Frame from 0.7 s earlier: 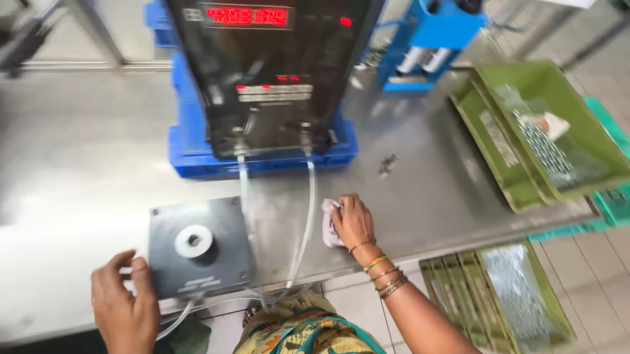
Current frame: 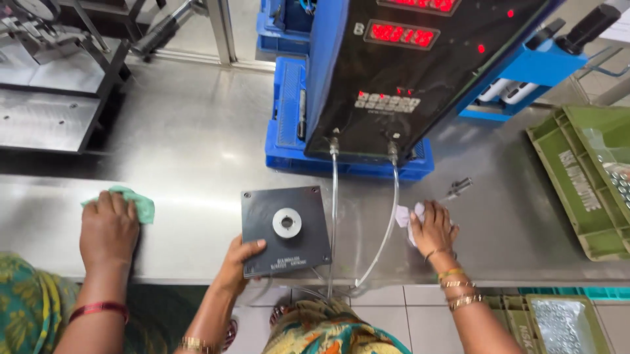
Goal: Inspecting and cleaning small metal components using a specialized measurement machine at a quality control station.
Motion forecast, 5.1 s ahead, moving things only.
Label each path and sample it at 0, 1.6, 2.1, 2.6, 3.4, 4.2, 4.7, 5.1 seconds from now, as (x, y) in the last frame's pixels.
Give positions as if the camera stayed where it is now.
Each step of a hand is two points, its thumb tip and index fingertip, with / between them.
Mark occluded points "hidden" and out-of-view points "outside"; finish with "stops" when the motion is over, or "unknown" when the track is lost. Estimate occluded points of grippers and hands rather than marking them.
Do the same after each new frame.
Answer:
black square gauge fixture with metal cylinder: (285, 230) hidden hidden hidden (318, 227) (323, 222) stops
pale lilac cleaning cloth: (411, 220) (246, 215) (323, 224) (359, 200) (424, 208) (244, 254) (87, 211) (273, 219)
right hand: (413, 213)/(427, 200) (244, 231)/(243, 213) (319, 218)/(320, 213) (365, 188)/(365, 178) (450, 184)/(448, 181) (282, 211)/(284, 204) (286, 208)/(290, 204) (286, 202)/(291, 200)

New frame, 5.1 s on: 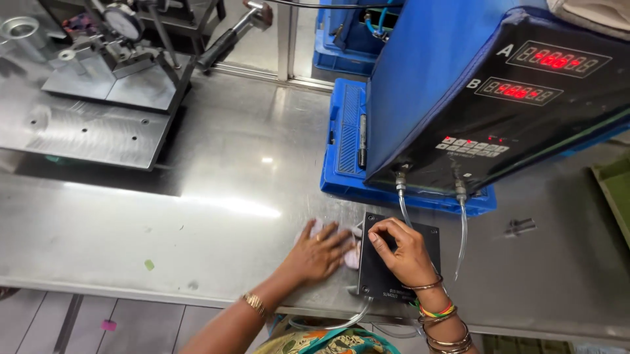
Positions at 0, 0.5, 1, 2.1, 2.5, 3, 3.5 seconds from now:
pale lilac cleaning cloth: (340, 244) (214, 141) (312, 161) (228, 144) (181, 222) (258, 236) outside
left hand: (344, 259)/(354, 240) (237, 159)/(239, 157) (317, 172)/(315, 162) (233, 155)/(217, 143) (174, 233)/(162, 220) (236, 261)/(241, 250) outside
right hand: (371, 235)/(374, 232) (373, 231)/(376, 228) (376, 229)/(378, 229) (380, 224)/(384, 221) (375, 229)/(378, 227) (379, 231)/(383, 227) (384, 232)/(389, 228)

